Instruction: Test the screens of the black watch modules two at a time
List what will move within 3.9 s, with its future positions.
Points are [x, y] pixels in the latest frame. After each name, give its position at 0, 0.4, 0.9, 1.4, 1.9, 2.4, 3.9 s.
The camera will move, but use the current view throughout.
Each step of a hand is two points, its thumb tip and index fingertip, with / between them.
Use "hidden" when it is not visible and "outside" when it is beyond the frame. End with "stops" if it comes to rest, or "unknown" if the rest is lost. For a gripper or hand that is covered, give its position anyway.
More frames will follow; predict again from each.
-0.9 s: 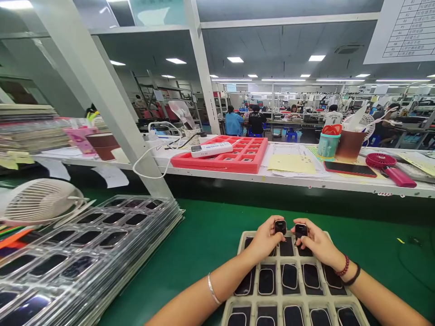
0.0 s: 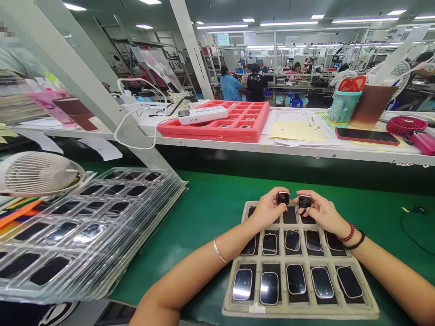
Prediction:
black watch module: [283, 198] [284, 198] [279, 203] [270, 212] [281, 203] [279, 204] [287, 207]
black watch module: [304, 201] [307, 202] [320, 207] [342, 216] [306, 203] [303, 206] [298, 208]

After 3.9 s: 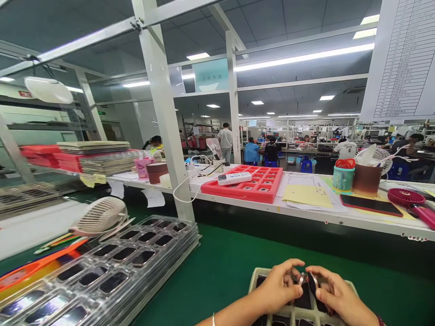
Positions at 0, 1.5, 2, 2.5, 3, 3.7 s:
black watch module: [301, 280] [305, 283] [304, 283] [300, 276] [291, 260] [290, 263]
black watch module: [313, 283] [313, 287] [313, 284] [313, 281] [319, 271] [324, 281]
left hand: [305, 296]/[304, 268] [307, 302]/[309, 272] [306, 303]/[308, 272] [303, 291]/[302, 267] [297, 272]/[295, 254] [294, 264]/[295, 259]

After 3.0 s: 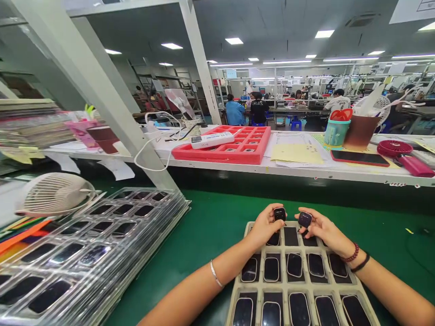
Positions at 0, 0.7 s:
right hand: [306, 227]/[299, 211] [308, 225]/[302, 224]

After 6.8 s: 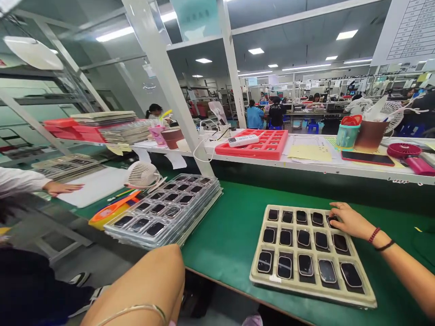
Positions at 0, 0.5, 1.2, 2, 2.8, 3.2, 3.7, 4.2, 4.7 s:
black watch module: [269, 235] [269, 235] [288, 195] [297, 191] [297, 197] stops
black watch module: [333, 221] [330, 212] [306, 193] [311, 194] [311, 199] stops
right hand: [334, 221]/[333, 220] [324, 211]/[330, 209] [309, 193]/[304, 189] [310, 197]/[306, 188] [308, 198]/[305, 195] [307, 199]/[304, 198] [310, 202]/[307, 199] stops

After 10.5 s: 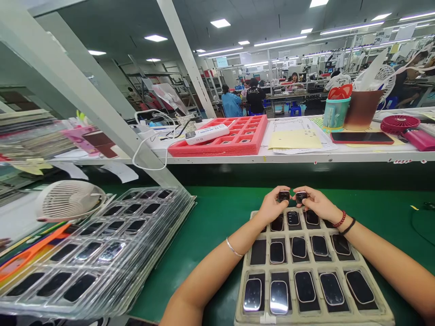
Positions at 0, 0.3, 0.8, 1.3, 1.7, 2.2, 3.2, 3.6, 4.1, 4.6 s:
left hand: [287, 202]/[290, 191] [286, 203]/[289, 189] [287, 201]/[289, 190] [285, 203]/[289, 189] [282, 205]/[289, 188] [287, 201]/[290, 189] [290, 197]/[289, 195] [287, 192]/[290, 194] [287, 194]/[289, 187] [289, 197]/[290, 188]

